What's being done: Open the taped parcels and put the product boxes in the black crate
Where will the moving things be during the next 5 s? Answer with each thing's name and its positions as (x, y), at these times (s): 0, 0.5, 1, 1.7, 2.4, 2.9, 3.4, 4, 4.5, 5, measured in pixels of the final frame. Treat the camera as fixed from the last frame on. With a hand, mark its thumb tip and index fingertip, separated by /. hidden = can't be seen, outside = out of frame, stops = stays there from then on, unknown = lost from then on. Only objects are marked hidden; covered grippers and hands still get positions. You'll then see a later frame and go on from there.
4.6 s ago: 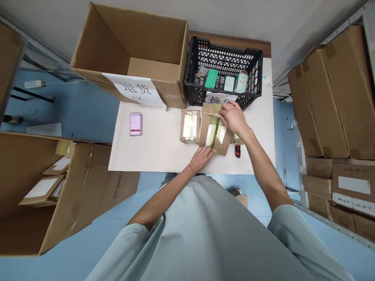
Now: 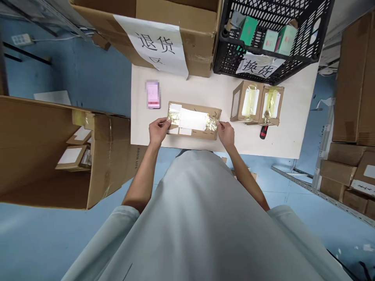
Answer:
long taped cardboard parcel: (194, 121) (196, 121) (208, 123) (185, 122) (182, 120) (195, 135) (196, 120) (188, 119) (183, 117) (183, 117)
small taped cardboard parcel: (247, 101) (247, 101) (247, 101) (247, 101) (247, 101) (247, 101) (247, 101) (247, 101) (247, 101) (239, 90)
small taped cardboard parcel: (271, 105) (271, 105) (271, 105) (271, 105) (271, 105) (271, 105) (271, 105) (271, 105) (271, 105) (264, 94)
left hand: (172, 119)/(169, 120) (167, 123)/(168, 121) (191, 134)/(197, 128) (157, 124)/(156, 124) (157, 125)/(156, 123) (167, 144)/(167, 142) (168, 122)/(170, 121) (166, 123)/(163, 114) (234, 120)/(232, 109) (233, 108)/(229, 101)
right hand: (217, 121)/(215, 124) (216, 126)/(217, 127) (232, 127)/(231, 131) (201, 124)/(204, 127) (197, 120)/(201, 123) (213, 144)/(217, 148) (216, 126)/(218, 129) (219, 127)/(219, 127) (268, 122)/(276, 120) (259, 111)/(260, 106)

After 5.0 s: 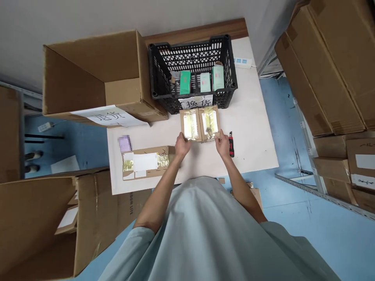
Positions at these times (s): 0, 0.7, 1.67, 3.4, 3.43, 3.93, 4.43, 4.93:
long taped cardboard parcel: (148, 162) (152, 162) (160, 168) (163, 163) stops
red and black utility knife: (231, 145) (230, 147) hidden (137, 173) (138, 173) (161, 167) (139, 171) (156, 168)
left hand: (191, 140)/(187, 135) (132, 166)/(125, 161) (135, 175)/(136, 170) (138, 175)/(140, 167) stops
right hand: (216, 135)/(219, 130) (227, 148)/(232, 145) unknown

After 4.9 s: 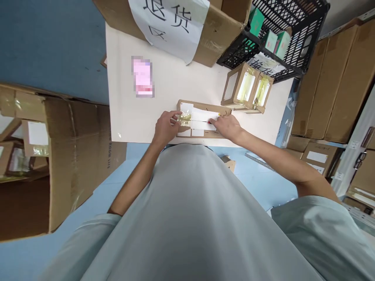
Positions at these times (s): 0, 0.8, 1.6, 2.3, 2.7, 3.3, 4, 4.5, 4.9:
long taped cardboard parcel: (203, 120) (206, 122) (201, 122) (195, 122) (193, 119) (202, 114) (205, 109) (206, 113) (202, 123)
red and black utility knife: (211, 122) (236, 128) (228, 131) (226, 126) (221, 125) (225, 117) (225, 113) (233, 117) (222, 123)
left hand: (178, 122)/(182, 114) (182, 123)/(184, 114) (188, 120)/(183, 115) (180, 117)/(166, 108) (191, 126)/(189, 106) (189, 114)/(186, 113) (189, 110)/(191, 101) (213, 119)/(214, 107) (224, 128)/(223, 122)
right hand: (217, 124)/(211, 122) (247, 130)/(236, 127) (230, 132)/(222, 129) (227, 125)/(219, 126) (220, 124)/(215, 127) (224, 118)/(222, 111) (224, 115)/(223, 107) (233, 117)/(227, 112) (222, 122)/(216, 123)

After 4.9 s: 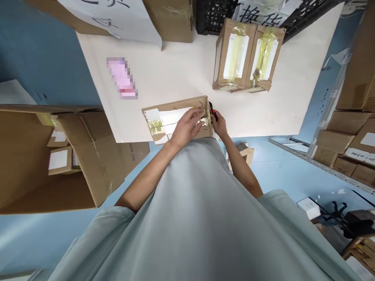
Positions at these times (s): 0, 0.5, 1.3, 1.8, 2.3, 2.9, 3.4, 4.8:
long taped cardboard parcel: (178, 120) (178, 121) (179, 121) (181, 120) (184, 120) (188, 117) stops
red and black utility knife: (213, 112) (218, 127) (214, 126) (214, 134) (225, 122) (222, 117) (170, 135) (166, 140)
left hand: (205, 123)/(207, 114) (208, 123)/(211, 117) (209, 123)/(213, 112) (205, 121)/(211, 121) (184, 120)/(186, 110) (166, 116)/(160, 108) (163, 115)/(162, 108) (163, 114)/(164, 109)
right hand: (211, 112)/(209, 113) (214, 130)/(215, 120) (215, 132)/(218, 124) (217, 143)/(217, 139) (223, 125)/(221, 122) (221, 120)/(220, 116) (168, 141)/(171, 127) (168, 154)/(171, 137)

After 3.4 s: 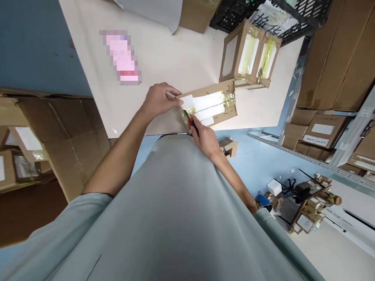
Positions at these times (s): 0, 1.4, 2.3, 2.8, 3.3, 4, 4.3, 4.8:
red and black utility knife: (192, 123) (186, 129) (185, 118) (185, 125) (185, 125) (210, 128) (246, 110) (244, 109)
left hand: (183, 102)/(181, 96) (182, 101)/(181, 96) (179, 102)/(181, 97) (179, 103)/(180, 98) (178, 104)/(181, 99) (179, 104)/(176, 97) (220, 114)/(208, 86) (229, 116)/(230, 79)
right hand: (193, 128)/(191, 115) (191, 142)/(189, 126) (188, 128)/(188, 115) (192, 137)/(189, 121) (190, 140)/(188, 123) (216, 134)/(209, 125) (246, 111)/(239, 113) (244, 107)/(238, 112)

